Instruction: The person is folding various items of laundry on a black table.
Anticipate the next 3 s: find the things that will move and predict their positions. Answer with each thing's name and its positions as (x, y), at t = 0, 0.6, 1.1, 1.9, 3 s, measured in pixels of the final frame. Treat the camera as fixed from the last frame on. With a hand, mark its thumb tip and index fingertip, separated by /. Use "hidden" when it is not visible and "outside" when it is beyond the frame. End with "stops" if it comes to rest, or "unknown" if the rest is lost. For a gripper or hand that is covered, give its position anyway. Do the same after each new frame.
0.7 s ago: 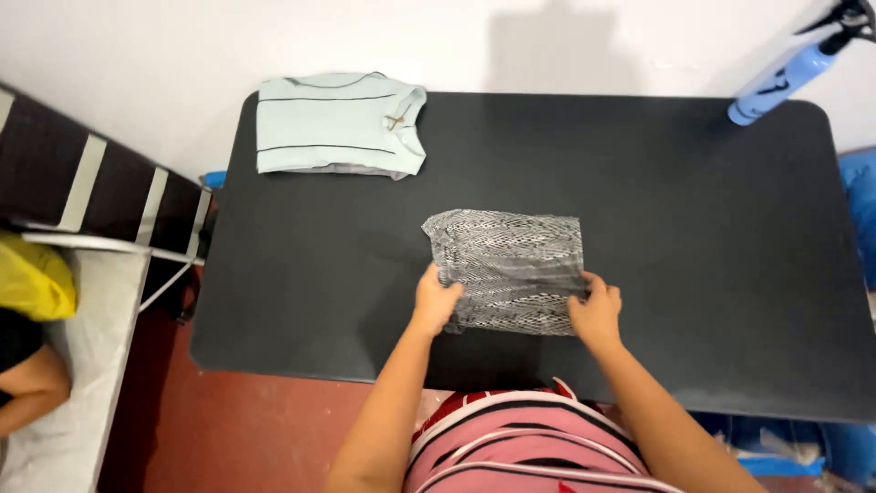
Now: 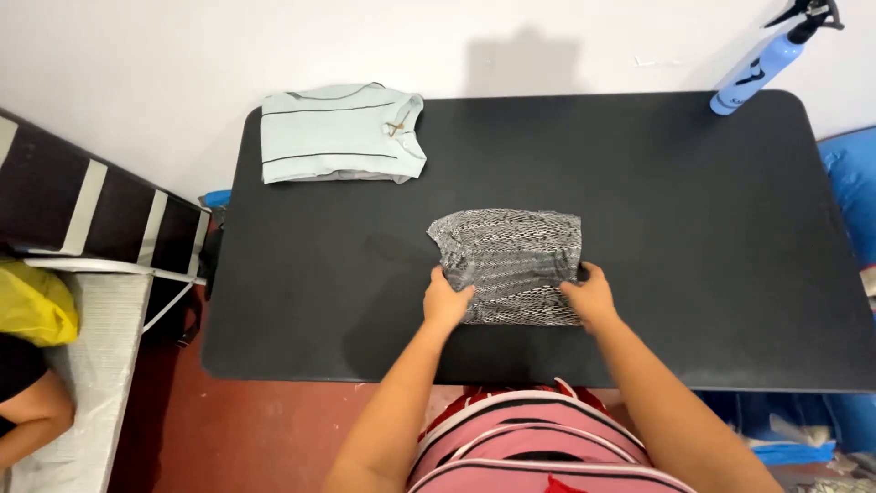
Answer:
folded black-and-white patterned garment: (511, 267) (488, 291) (438, 267) (310, 201) (277, 97)
left hand: (470, 289)/(435, 266) (419, 287)/(430, 283) (363, 267)/(376, 265) (241, 193)/(263, 195) (207, 96)/(207, 94)
right hand: (559, 288)/(583, 265) (553, 268)/(546, 277) (509, 242)/(506, 252) (368, 184)/(363, 183) (336, 121)/(356, 116)

